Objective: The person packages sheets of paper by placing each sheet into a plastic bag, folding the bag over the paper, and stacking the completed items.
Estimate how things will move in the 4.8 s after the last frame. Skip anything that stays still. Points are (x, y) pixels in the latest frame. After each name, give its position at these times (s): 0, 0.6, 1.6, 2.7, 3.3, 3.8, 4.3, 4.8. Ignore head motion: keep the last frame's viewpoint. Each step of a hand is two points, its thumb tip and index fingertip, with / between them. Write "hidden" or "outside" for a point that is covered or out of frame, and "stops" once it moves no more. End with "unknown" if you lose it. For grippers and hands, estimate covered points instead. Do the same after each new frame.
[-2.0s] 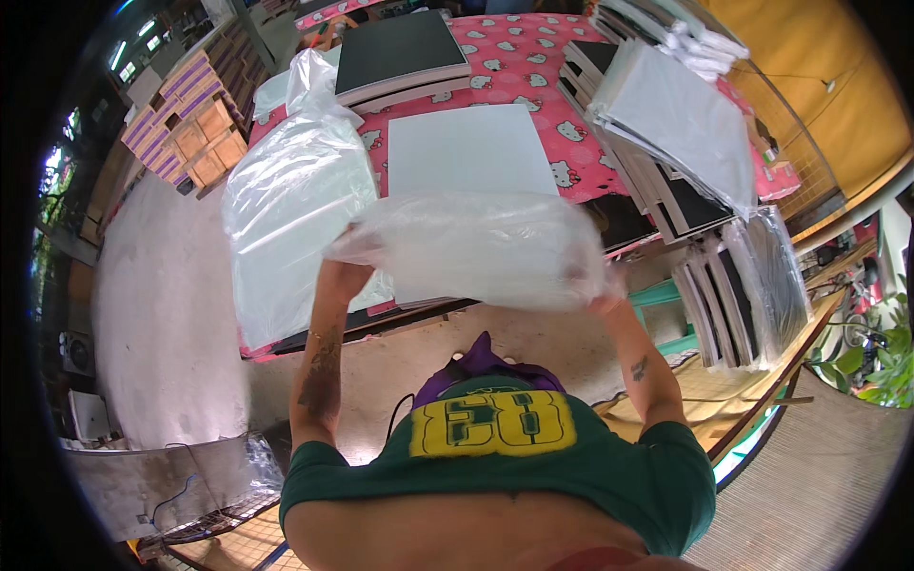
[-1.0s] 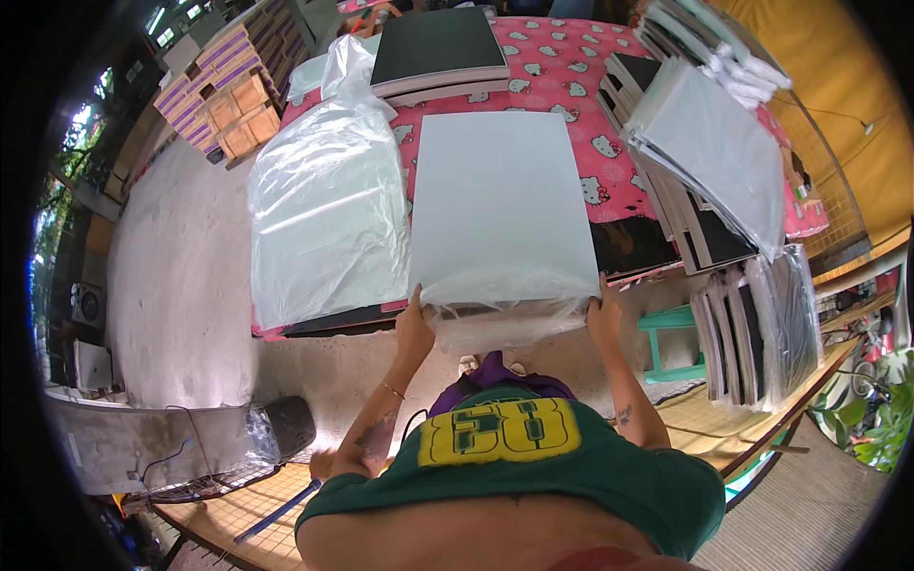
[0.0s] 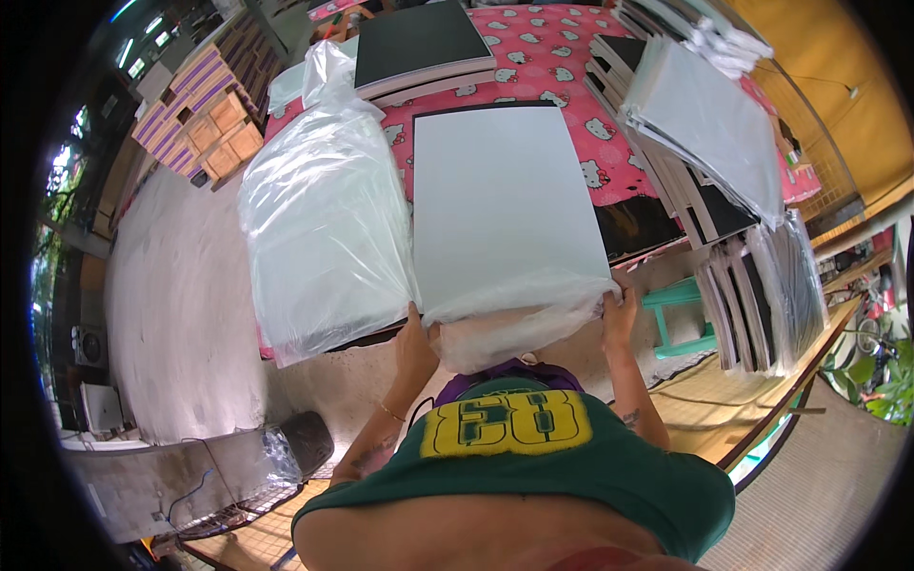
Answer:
clear plastic bag: (517, 317) (516, 336) (544, 7) (674, 72) (712, 110) (707, 116) stops
black-and-white paper sheet: (507, 207) (519, 221) (546, 13) (676, 82) (710, 131) (702, 136) stops
clear plastic bag: hidden hidden hidden hidden hidden (387, 272) (416, 217) (585, 197)
left hand: (435, 325)/(410, 306) (415, 327)/(411, 304) (374, 19)/(379, 9) (564, 103)/(569, 103) (527, 176)/(523, 160) (354, 238)/(354, 243) (372, 197)/(360, 192) (385, 220)/(382, 215)
right hand: (608, 294)/(612, 282) (635, 326)/(636, 303) (722, 44)/(711, 35) (738, 169)/(738, 167) (773, 200)/(783, 201) (441, 291)/(423, 281) (434, 199)/(422, 201) (542, 215)/(536, 207)

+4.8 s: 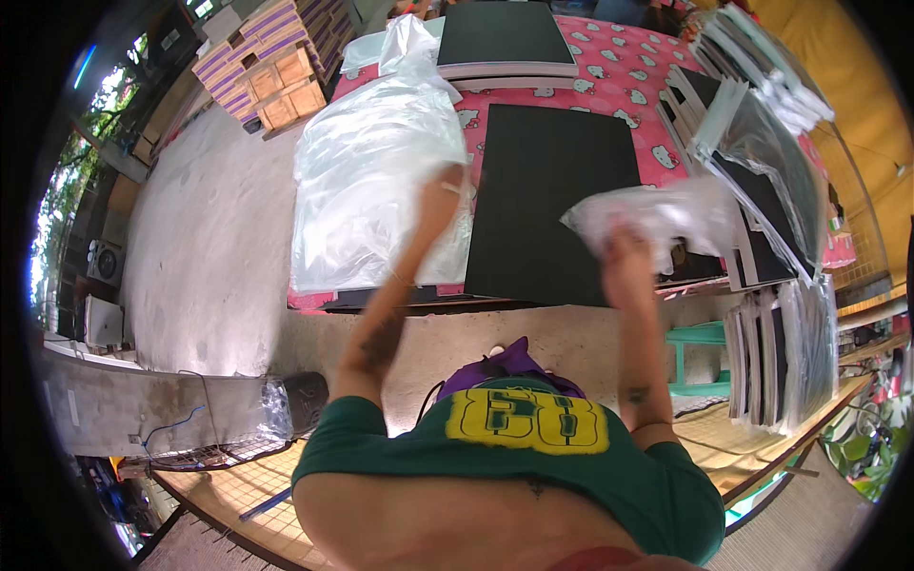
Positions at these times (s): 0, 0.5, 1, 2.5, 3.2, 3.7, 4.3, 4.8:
clear plastic bag: (660, 218) (680, 258) (592, 253) (620, 282) (580, 288) (592, 320) (571, 310) (596, 284)
black-and-white paper sheet: (550, 200) (550, 200) (550, 200) (550, 200) (550, 200) (550, 200) (576, 200) (580, 224)
left hand: (464, 191)/(461, 186) (403, 149)/(400, 143) (496, 190)/(500, 202) (480, 256)/(474, 247) (438, 235)/(453, 230) (471, 301)/(486, 288) (479, 298)/(475, 272) (425, 252)/(433, 195)
right hand: (619, 224)/(613, 216) (662, 252)/(644, 242) (639, 262)/(616, 242) (748, 262)/(717, 264) (704, 319)/(679, 295) (700, 331)/(679, 321) (653, 323)/(665, 301) (738, 315)/(720, 284)

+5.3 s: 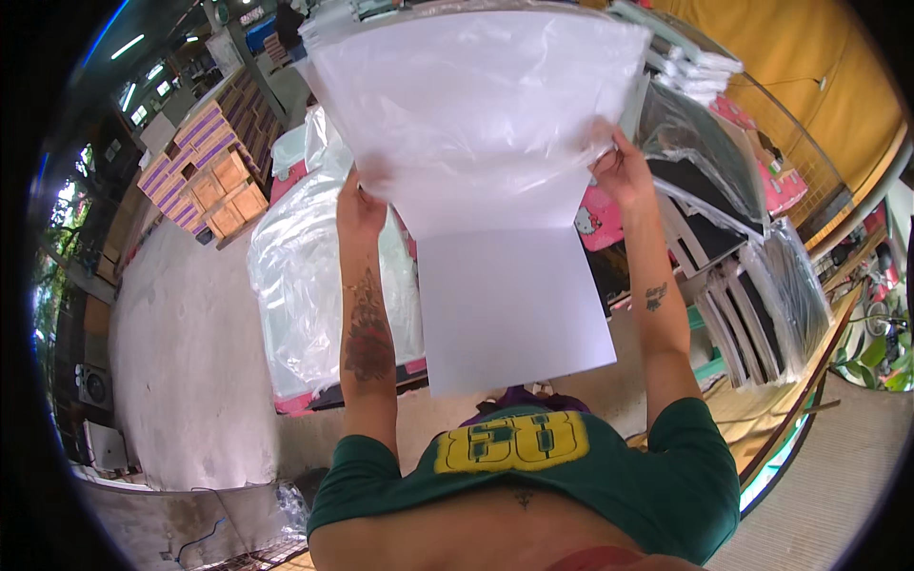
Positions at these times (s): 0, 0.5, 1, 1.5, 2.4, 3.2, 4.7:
clear plastic bag: (478, 107) (484, 121) (596, 127) (704, 142) (690, 163) stops
black-and-white paper sheet: (483, 128) (488, 139) (594, 134) (702, 149) (688, 171) stops
clear plastic bag: hidden hidden hidden hidden (365, 305) (421, 308) (541, 254)
left hand: (359, 166)/(366, 155) (383, 217)/(387, 214) (514, 169)/(516, 169) (628, 139)/(623, 134) (345, 296)/(340, 306) (418, 290)/(412, 292) (511, 201)/(513, 202)
right hand: (619, 128)/(606, 118) (607, 180)/(601, 179) (670, 175)/(674, 174) (767, 201)/(772, 215) (424, 302)/(415, 311) (505, 291)/(494, 290) (546, 275)/(533, 273)

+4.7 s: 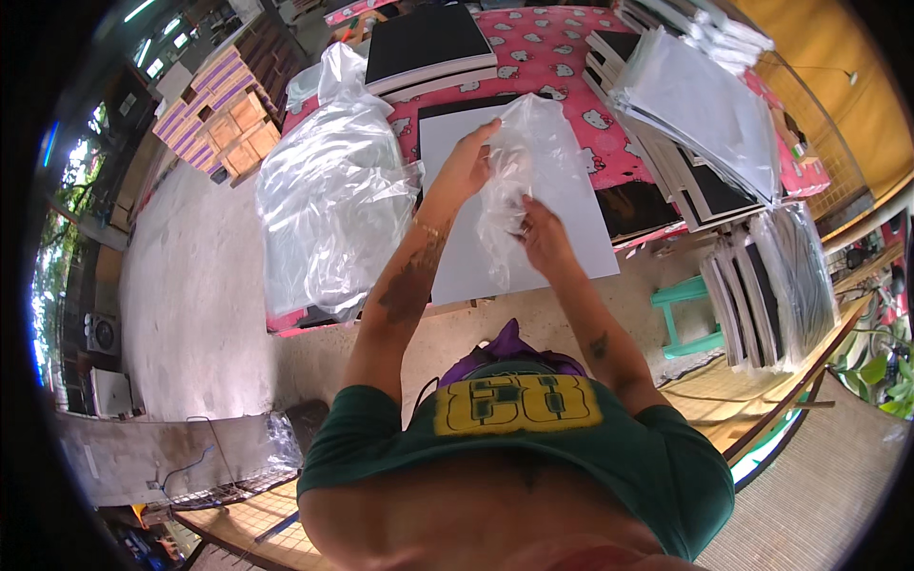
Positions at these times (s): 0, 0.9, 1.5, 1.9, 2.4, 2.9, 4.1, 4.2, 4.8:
clear plastic bag: (526, 178) (445, 205) (496, 224) (473, 218) (441, 221) (459, 224) (517, 188) (527, 152) (473, 251)
left hand: (495, 122)/(501, 127) (370, 177)/(379, 178) (478, 286)/(473, 267) (507, 231)/(503, 230) (499, 243)/(489, 230) (501, 240)/(499, 235) (409, 188)/(409, 151) (425, 203)/(423, 176) (371, 231)/(388, 243)
right hand: (530, 200)/(517, 198) (521, 190)/(512, 190) (605, 194)/(593, 192) (533, 231)/(532, 222) (516, 225)/(515, 209) (536, 231)/(538, 212) (617, 203)/(619, 187) (625, 185)/(633, 163) (666, 193)/(641, 209)

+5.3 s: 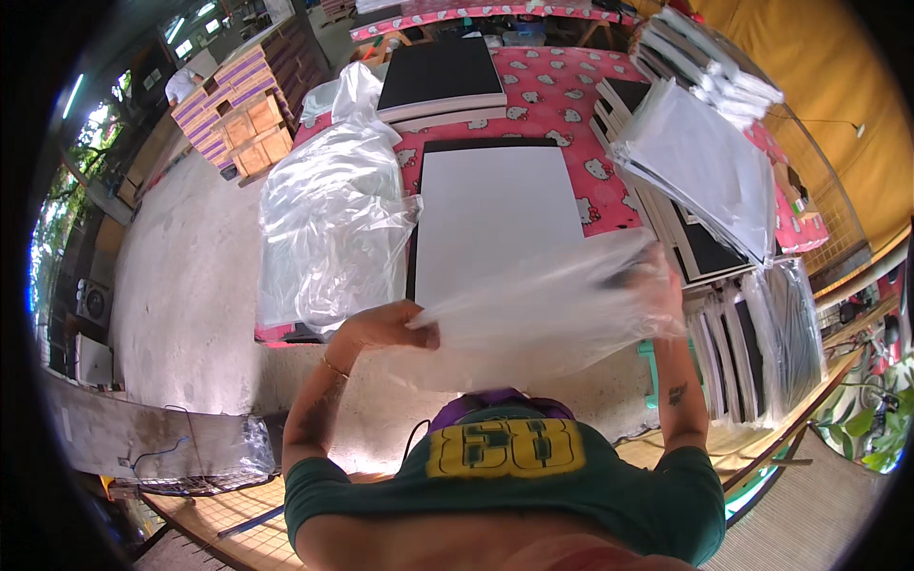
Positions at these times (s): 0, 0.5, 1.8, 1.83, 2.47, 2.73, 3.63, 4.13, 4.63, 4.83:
black-and-white paper sheet: (500, 231) (500, 231) (475, 113) (481, 106) (709, 162) (693, 153) (700, 171) stops
clear plastic bag: (536, 314) (488, 346) (478, 103) (484, 96) (713, 150) (696, 147) (704, 164) stops
clear plastic bag: hidden hidden hidden hidden hidden hidden (362, 238) (392, 244) (417, 255) (433, 267)
left hand: (417, 333)/(427, 326) (391, 331)/(394, 318) (393, 203)/(396, 202) (397, 199)/(396, 198) (638, 133)/(639, 135) (616, 137)/(610, 131) (350, 264)/(345, 261) (365, 192)/(361, 207) (420, 256)/(411, 238) (432, 276)/(422, 259)
right hand: (638, 272)/(618, 278) (599, 353)/(594, 332) (566, 203)/(565, 202) (563, 198)/(563, 198) (774, 218)/(786, 225) (792, 230)/(783, 186) (456, 226)/(394, 230) (446, 253)/(432, 259) (478, 262)/(456, 262) (455, 288)/(444, 283)

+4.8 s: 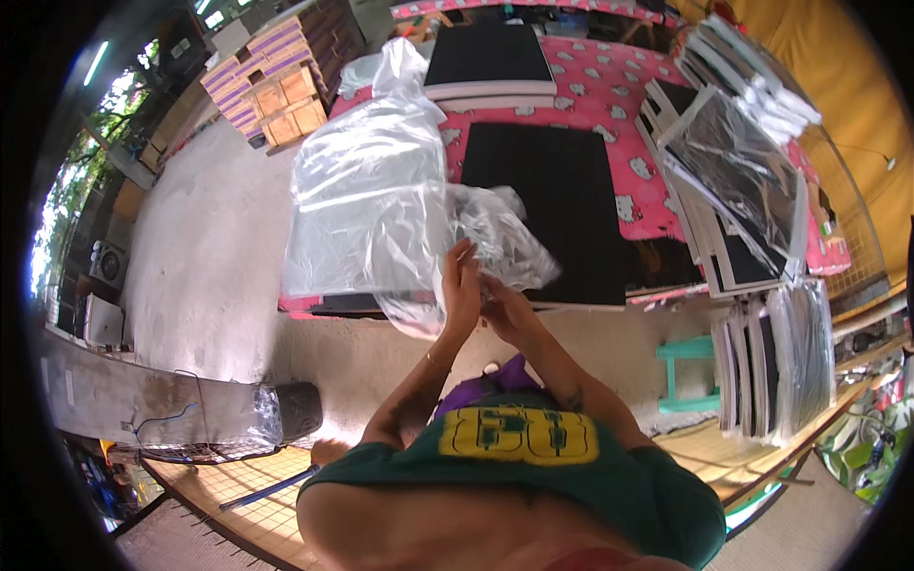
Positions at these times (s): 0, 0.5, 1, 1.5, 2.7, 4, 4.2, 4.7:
clear plastic bag: (478, 250) (494, 245) (609, 219) (539, 219) (551, 227) (617, 272) (550, 254) (598, 283)
left hand: (478, 259)/(469, 241) (348, 238)/(343, 241) (508, 207)/(508, 204) (480, 168)/(487, 183) (476, 207)/(474, 210) (461, 251)/(460, 243) (413, 186)/(446, 189) (428, 237)/(450, 251)
right hand: (499, 273)/(488, 267) (639, 234)/(621, 230) (560, 224)/(554, 217) (589, 208)/(598, 199) (609, 227)/(600, 198) (703, 245)/(688, 260) (683, 262)/(656, 268) (698, 253)/(682, 265)

